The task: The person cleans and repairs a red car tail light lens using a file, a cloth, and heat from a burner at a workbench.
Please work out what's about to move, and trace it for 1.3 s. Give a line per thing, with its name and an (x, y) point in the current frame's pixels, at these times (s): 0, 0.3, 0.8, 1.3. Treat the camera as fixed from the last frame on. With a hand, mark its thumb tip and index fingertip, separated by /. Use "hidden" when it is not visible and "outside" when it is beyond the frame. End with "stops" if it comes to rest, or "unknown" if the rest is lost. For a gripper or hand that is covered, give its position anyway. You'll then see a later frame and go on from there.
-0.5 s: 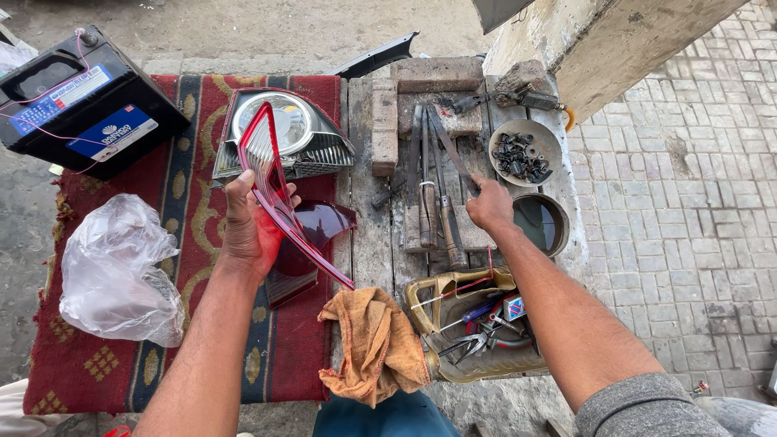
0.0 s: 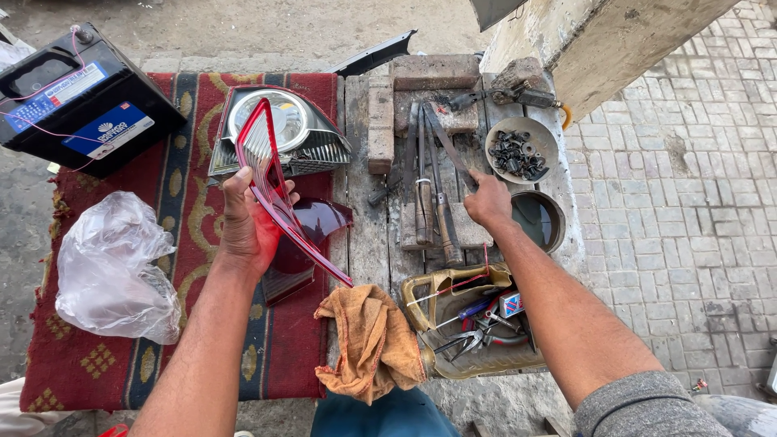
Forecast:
long flat metal file: (452, 151) (451, 150) (456, 141) (364, 231)
left hand: (242, 161)/(271, 161) (243, 161)/(271, 160) (245, 157)/(271, 155) (222, 160)/(254, 163)
right hand: (467, 196)/(467, 175) (466, 195)/(465, 174) (468, 184)/(464, 169) (438, 280)/(416, 249)

